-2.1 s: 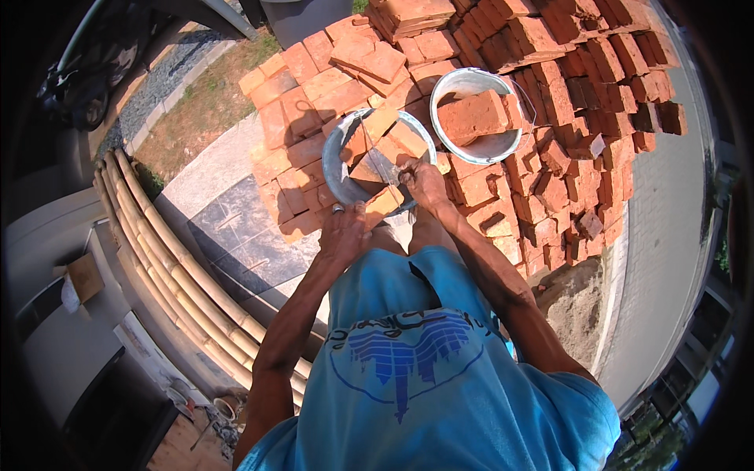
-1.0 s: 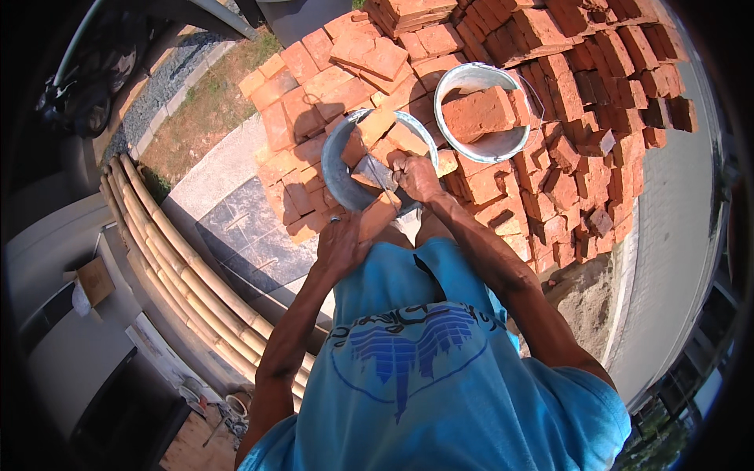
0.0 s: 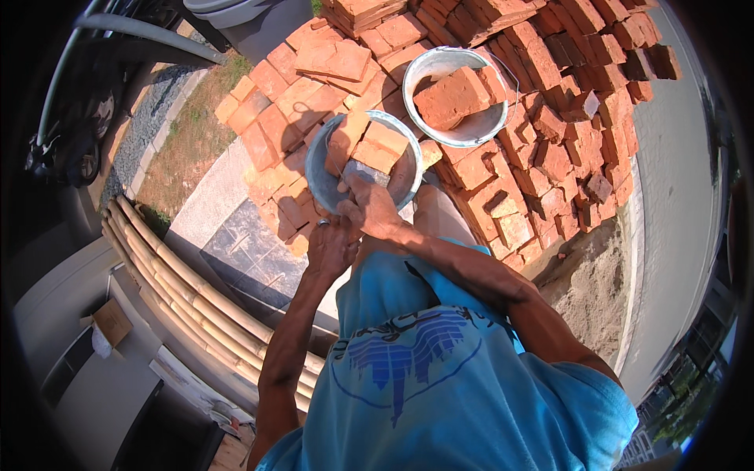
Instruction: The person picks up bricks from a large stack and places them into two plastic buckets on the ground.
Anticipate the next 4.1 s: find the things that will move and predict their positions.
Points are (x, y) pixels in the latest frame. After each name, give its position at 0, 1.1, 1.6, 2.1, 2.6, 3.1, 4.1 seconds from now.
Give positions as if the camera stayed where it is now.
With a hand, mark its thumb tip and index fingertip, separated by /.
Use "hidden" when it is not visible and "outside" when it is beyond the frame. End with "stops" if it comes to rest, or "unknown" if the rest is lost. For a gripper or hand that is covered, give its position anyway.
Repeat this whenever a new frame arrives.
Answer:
long red brick: (349, 221) (349, 219) (349, 214) (345, 208) (345, 203) (338, 199) (334, 197)
left hand: (354, 243)/(348, 217) (356, 244)/(350, 216) (340, 224)/(347, 199) (337, 219)/(322, 194) (334, 208)/(314, 193) (325, 202)/(313, 185) (339, 194)/(336, 187)
right hand: (343, 206)/(346, 188) (358, 208)/(352, 197) (368, 222)/(364, 209) (374, 204)/(374, 200) (364, 218)/(361, 212) (353, 219)/(350, 215) (361, 206)/(354, 193)

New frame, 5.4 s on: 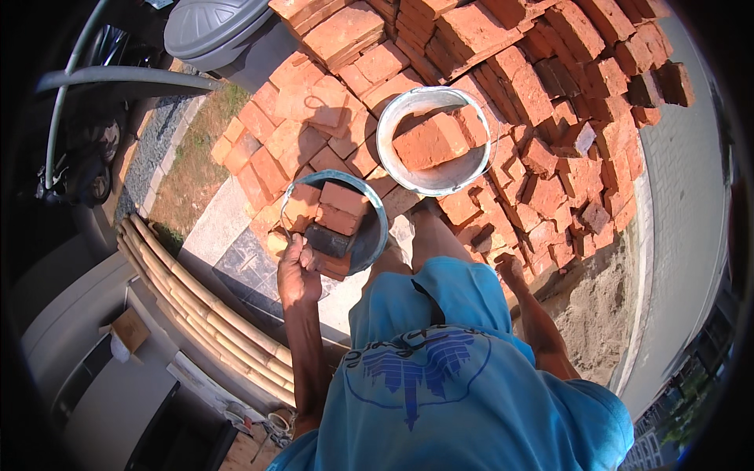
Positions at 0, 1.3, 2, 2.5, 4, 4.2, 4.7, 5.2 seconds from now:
long red brick: (310, 256) (316, 239) stops
red half brick: (304, 104) (304, 104) (294, 106) (335, 109) (405, 118) stops
red half brick: (333, 113) (324, 93) (331, 104) (398, 106) (463, 101) (486, 130) (455, 181) (447, 176)
left hand: (293, 234)/(301, 240) (338, 330)/(333, 324) (403, 370)/(405, 369) (393, 359)/(394, 359) (355, 338)/(358, 335) (353, 341)/(356, 338) (340, 331)/(343, 329) (348, 329)/(351, 327)
right hand: (499, 265)/(496, 262) (314, 124)/(298, 89) (315, 118)/(300, 86) (366, 113)/(342, 94) (485, 117)/(471, 89) (497, 151)/(489, 117) (465, 196)/(453, 170) (451, 190)/(439, 162)

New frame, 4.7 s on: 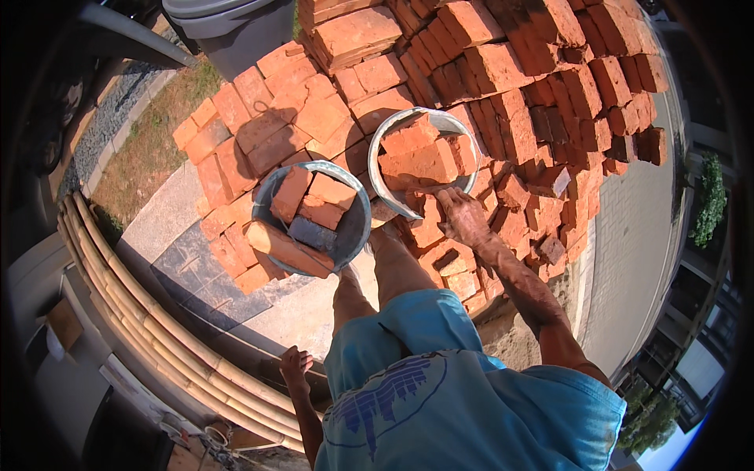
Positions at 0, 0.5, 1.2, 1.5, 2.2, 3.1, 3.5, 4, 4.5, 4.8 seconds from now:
red half brick: (436, 206) (430, 201) (411, 178) (403, 175) hidden (407, 179) stops
red brick: (329, 121) (329, 121) (329, 121) (329, 121) (316, 116) (444, 163) (450, 207) (444, 200) stops
left hand: (297, 350)/(299, 347) (305, 348)/(307, 345) (306, 345)/(308, 342) (309, 349)/(312, 346) (360, 386)/(359, 382) (312, 357)/(315, 353) (292, 341)/(294, 337) (291, 340)/(296, 338) (287, 341)/(290, 336) (287, 337)/(290, 333)
right hand: (447, 223)/(442, 197) (435, 216)/(431, 186) (428, 191)/(426, 176) (390, 168)/(384, 149) (322, 139)/(324, 97) (459, 181)/(444, 129) (455, 232)/(466, 191) (445, 221)/(456, 195) (441, 216)/(451, 197) (438, 213)/(450, 188)

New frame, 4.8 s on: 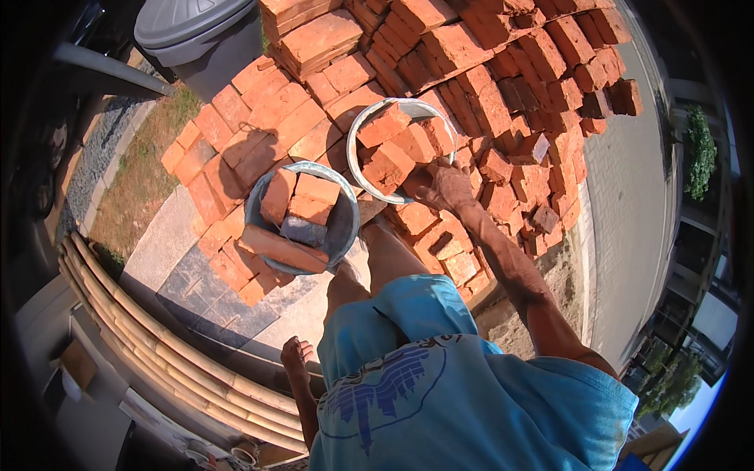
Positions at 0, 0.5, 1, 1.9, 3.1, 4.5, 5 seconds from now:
broken red brick: hidden hidden hidden hidden hidden (259, 117) (276, 118)
left hand: (296, 341)/(298, 337) (287, 330)/(286, 325) (288, 319)/(288, 314) (282, 311)/(282, 306) (291, 315)/(291, 312) (394, 385)/(396, 384) (387, 381)/(388, 380)
right hand: (422, 195)/(431, 170) (426, 198)/(451, 160) (419, 192)/(446, 158) (429, 181)/(450, 144) (427, 179)/(445, 143) (268, 118)/(258, 111) (290, 113)/(280, 106)

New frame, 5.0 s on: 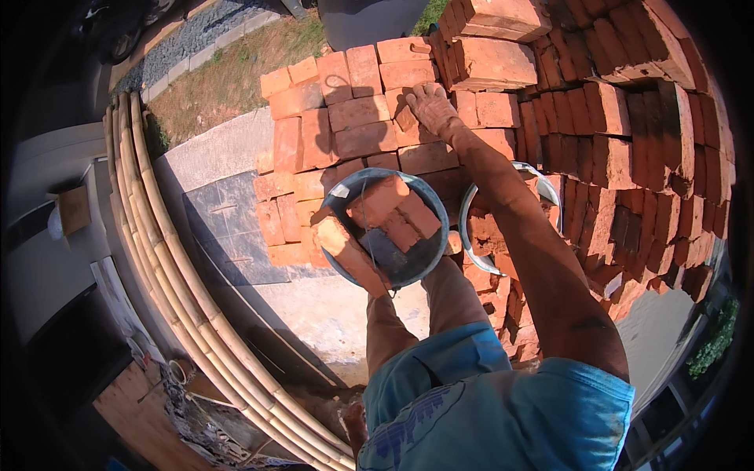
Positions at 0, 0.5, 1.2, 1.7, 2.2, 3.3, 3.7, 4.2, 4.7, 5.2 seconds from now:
broken red brick: (412, 113) (480, 150) (591, 231) (579, 210) (585, 229) stops
left hand: (359, 400)/(360, 399) (337, 380)/(334, 377) (313, 349)/(314, 347) (314, 341)/(315, 337) (347, 329)/(344, 316) (521, 278)/(548, 233) (507, 280)/(534, 234) (509, 288)/(524, 254) (506, 290)/(519, 259) (502, 290)/(519, 261)
right hand: (421, 112)/(415, 99) (452, 163)/(467, 136) (568, 221)/(574, 217) (539, 205)/(563, 193) (564, 208)/(566, 201) (559, 235)/(552, 249) (557, 246)/(551, 260) (558, 246)/(551, 257) (554, 255)/(543, 266) (551, 258)/(542, 269)

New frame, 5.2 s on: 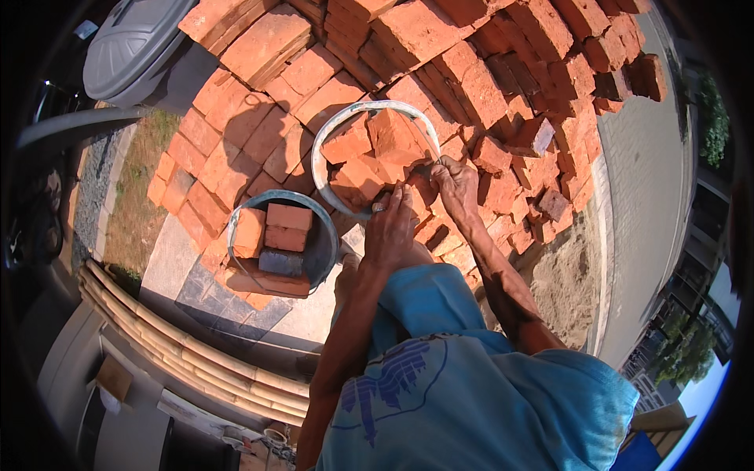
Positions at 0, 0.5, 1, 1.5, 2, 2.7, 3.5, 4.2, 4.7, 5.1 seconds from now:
broken red brick: (396, 137) (396, 137) (405, 129) (412, 136) (416, 147) (402, 151) stops
left hand: (414, 221)/(407, 187) (412, 205)/(401, 171) (401, 148)/(384, 97) (422, 158)/(394, 111) (414, 178)/(395, 129) (414, 216)/(403, 180) (411, 218)/(390, 184) (413, 217)/(397, 191) (424, 184)/(431, 167) (418, 174)/(426, 167)
right hand: (437, 164)/(437, 178) (443, 150)/(438, 164) (438, 136)/(433, 151) (441, 138)/(437, 144) (445, 163)/(441, 173) (435, 159)/(432, 173) (431, 145)/(423, 153) (424, 165)/(413, 167) (446, 168)/(435, 166) (424, 156)/(422, 164)

